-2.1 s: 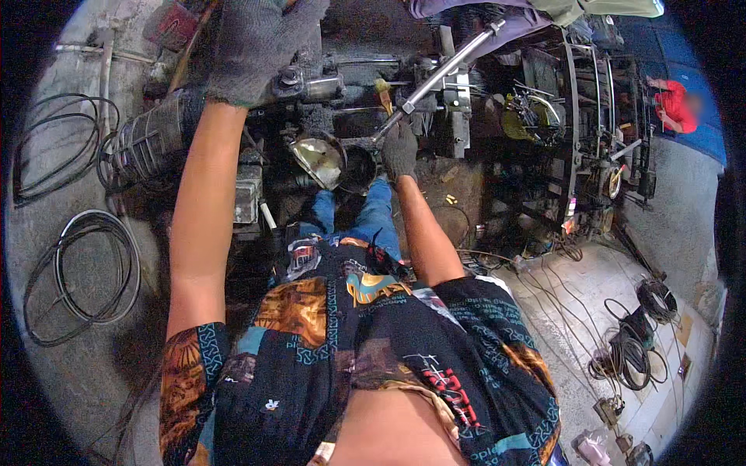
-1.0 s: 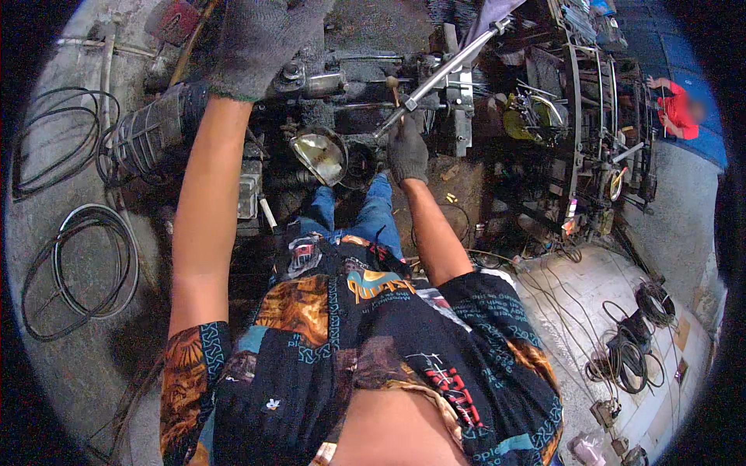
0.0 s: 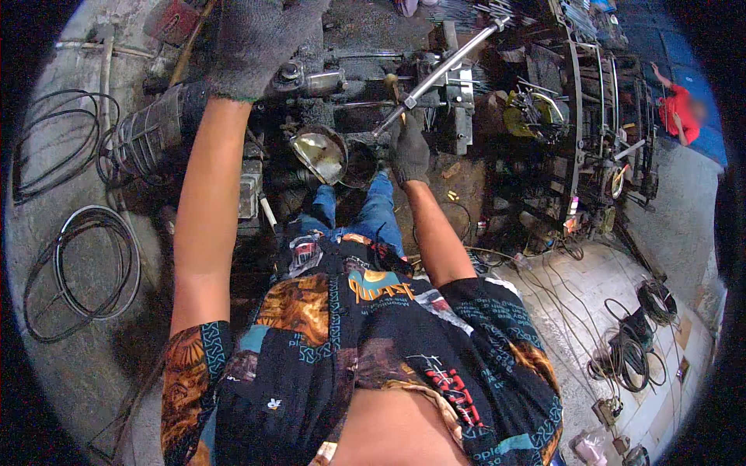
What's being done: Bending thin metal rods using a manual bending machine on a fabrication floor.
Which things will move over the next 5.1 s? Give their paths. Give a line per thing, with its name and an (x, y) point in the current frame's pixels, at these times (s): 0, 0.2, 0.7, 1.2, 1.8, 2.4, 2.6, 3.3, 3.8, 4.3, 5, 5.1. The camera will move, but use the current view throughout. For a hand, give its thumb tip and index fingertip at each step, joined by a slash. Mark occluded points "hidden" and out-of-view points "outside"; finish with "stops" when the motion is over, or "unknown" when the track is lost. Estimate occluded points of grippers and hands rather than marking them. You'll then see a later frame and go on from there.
small brush with red-tipped wooden handle: (395, 92) (396, 88) (397, 96) (398, 87) (397, 93) (342, 155) (337, 153) (326, 174) stops
gear lever with brown knob: hidden hidden hidden hidden (286, 12) (296, 9) (303, 6) (247, 82) stops
long steel vise handle bar with nuts: (441, 72) (441, 72) (441, 72) (441, 72) (441, 72) (441, 72) (441, 72) (441, 72) (441, 72) (441, 72) (408, 80) (403, 81)
small white switch lever: (268, 211) (268, 211) (268, 211) (268, 211) (268, 211) (268, 211) (268, 211) (268, 211) (273, 206) (277, 197) stops
left hand: outside outside outside outside outside outside outside (250, 158)/(237, 144) (287, 211)/(284, 213) (312, 189)/(303, 181) (306, 237)/(303, 228) (299, 232)/(296, 229)
right hand: (397, 126)/(405, 117) (397, 118)/(404, 111) (397, 129)/(403, 121) (397, 115)/(404, 107) (395, 123)/(404, 114) (366, 164)/(365, 156) (352, 166)/(354, 158) (409, 159)/(409, 153) (431, 101)/(429, 97) (422, 88)/(422, 94) (406, 92)/(409, 92) (405, 93)/(409, 95)

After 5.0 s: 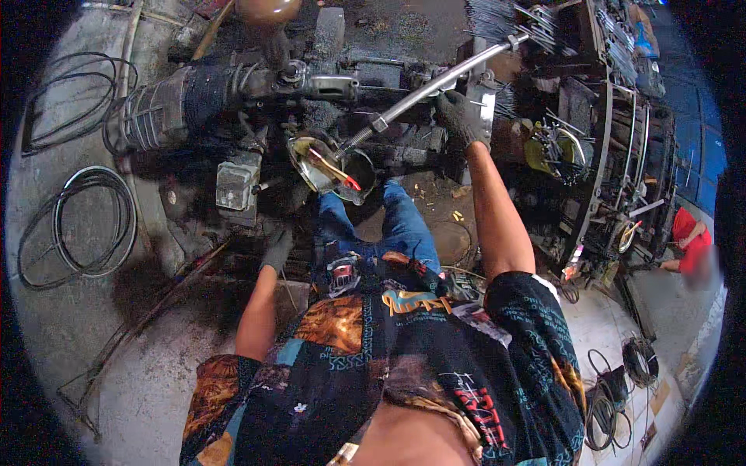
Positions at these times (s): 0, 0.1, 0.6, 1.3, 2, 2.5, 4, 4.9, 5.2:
gear lever with brown knob: (269, 16) (269, 16) (269, 16) (269, 16) (269, 16) (261, 5) (271, 6) (221, 22) (211, 35)
long steel vise handle bar with nuts: (434, 86) (429, 86) (420, 89) (426, 93) (426, 90) (428, 89) (421, 86) (415, 115) (414, 121)
left hand: (291, 236)/(290, 226) (285, 230)/(282, 225) (277, 233)/(274, 228) (270, 226)/(270, 222) (217, 44)/(207, 30) outside (248, 11)/outside (242, 20)/outside (216, 47)/(189, 33)
right hand: (436, 95)/(437, 96) (435, 96)/(438, 100) (428, 101)/(435, 98) (421, 106)/(433, 92) (424, 109)/(433, 97) (425, 109)/(435, 100) (425, 106)/(433, 100) (432, 79)/(425, 70) (430, 80)/(421, 71)

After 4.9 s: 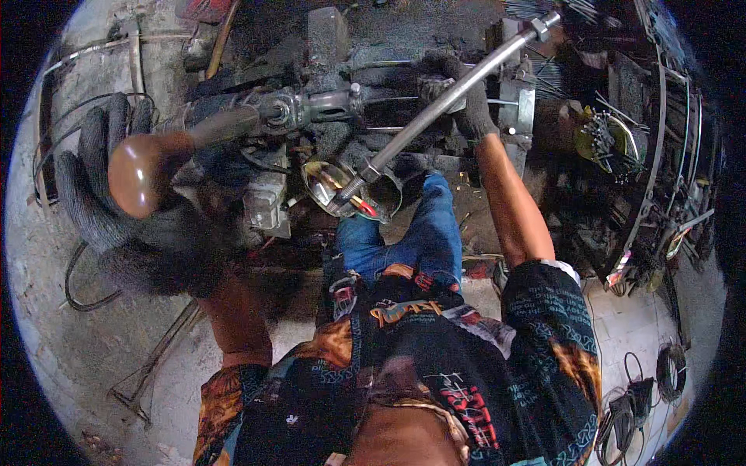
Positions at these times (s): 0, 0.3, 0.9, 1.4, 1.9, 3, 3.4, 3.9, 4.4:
gear lever with brown knob: (163, 161) (167, 158) (168, 150) (172, 148) (176, 167) (176, 167) (169, 169) (167, 172) (169, 158)
long steel vise handle bar with nuts: (448, 101) (447, 106) (445, 102) (436, 94) (430, 90) (440, 91) (439, 105) stops
left hand: (181, 144)/(139, 121) (177, 164)/(153, 151) (178, 161)/(165, 151) (168, 162)/(148, 139) (197, 233)/(169, 206) (202, 200)/(174, 156) (157, 184)/(136, 156) (161, 196)/(145, 171) (150, 170)/(137, 132)
right hand: (451, 73)/(444, 61) (450, 73)/(442, 61) (453, 72)/(442, 58) (440, 72)/(435, 59) (437, 74)/(439, 70) (444, 67)/(434, 64) (451, 63)/(442, 59) (457, 62)/(447, 65) (462, 62)/(451, 64)

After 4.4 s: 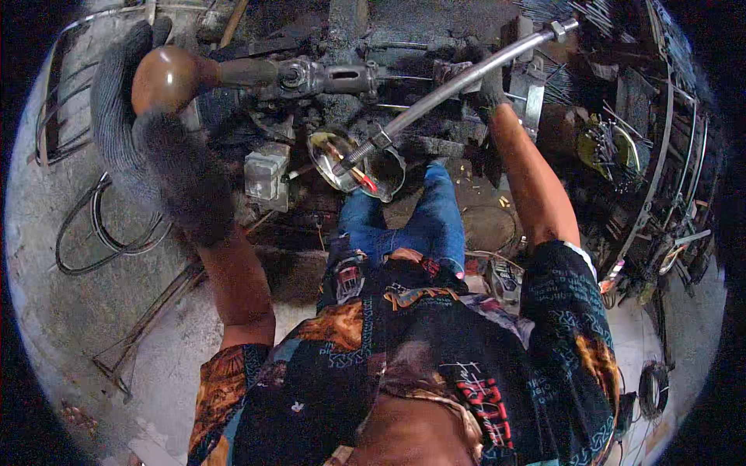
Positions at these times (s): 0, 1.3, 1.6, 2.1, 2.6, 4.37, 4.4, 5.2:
gear lever with brown knob: (181, 78) (198, 58) (177, 60) stops
left hand: (159, 82)/(149, 54) (177, 61)/(195, 25) (304, 113)/(271, 80) (405, 140)/(373, 143) (389, 155)/(365, 144) (386, 145)/(362, 151) (387, 144)/(364, 150) (383, 142)/(358, 143)
right hand: (479, 48)/(467, 50) (463, 50)/(461, 54) (467, 57)/(466, 52) (480, 56)/(483, 60) (469, 60)/(473, 44) (456, 47)/(457, 36) stops

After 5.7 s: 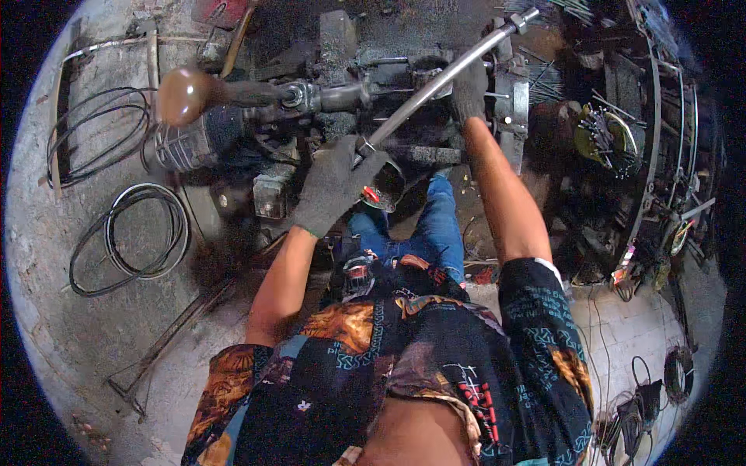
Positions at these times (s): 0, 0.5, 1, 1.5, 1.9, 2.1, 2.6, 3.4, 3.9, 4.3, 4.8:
left hand: (379, 158)/(359, 158) (333, 175)/(328, 156) (254, 178)/(253, 161) (235, 154)/(239, 136) (209, 130)/(204, 101) (198, 127)/(183, 94) (192, 159)/(171, 129) (190, 151)/(187, 121) (193, 161)/(190, 135) (190, 166)/(186, 140) (202, 177)/(196, 151)
right hand: (454, 55)/(455, 57) (455, 88)/(452, 80) (453, 60)/(468, 58) (447, 43)/(462, 50) (455, 39)/(490, 41) (436, 29)/(477, 10) (399, 48)/(407, 30) (422, 33)/(431, 18) (421, 34)/(428, 23) (422, 35)/(430, 31) (421, 34)/(427, 23)

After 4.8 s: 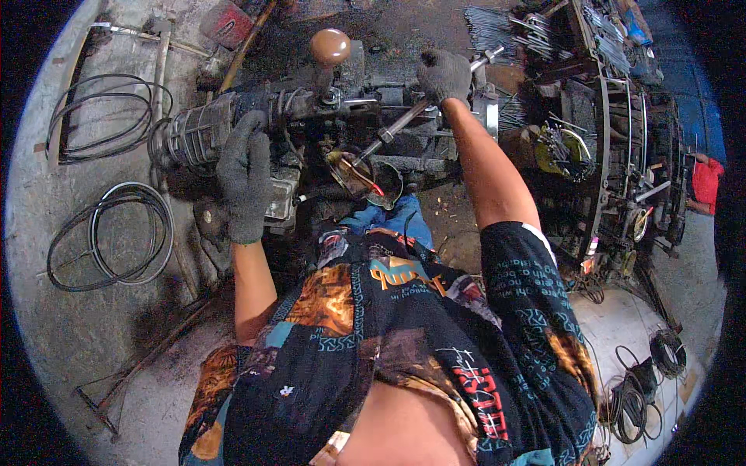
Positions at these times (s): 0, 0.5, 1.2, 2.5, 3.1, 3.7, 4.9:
left hand: (262, 134)/(257, 115) (260, 135)/(256, 118) (267, 133)/(262, 115) (272, 137)/(266, 118) (272, 137)/(266, 118) (277, 134)/(271, 116) (279, 137)/(273, 119)

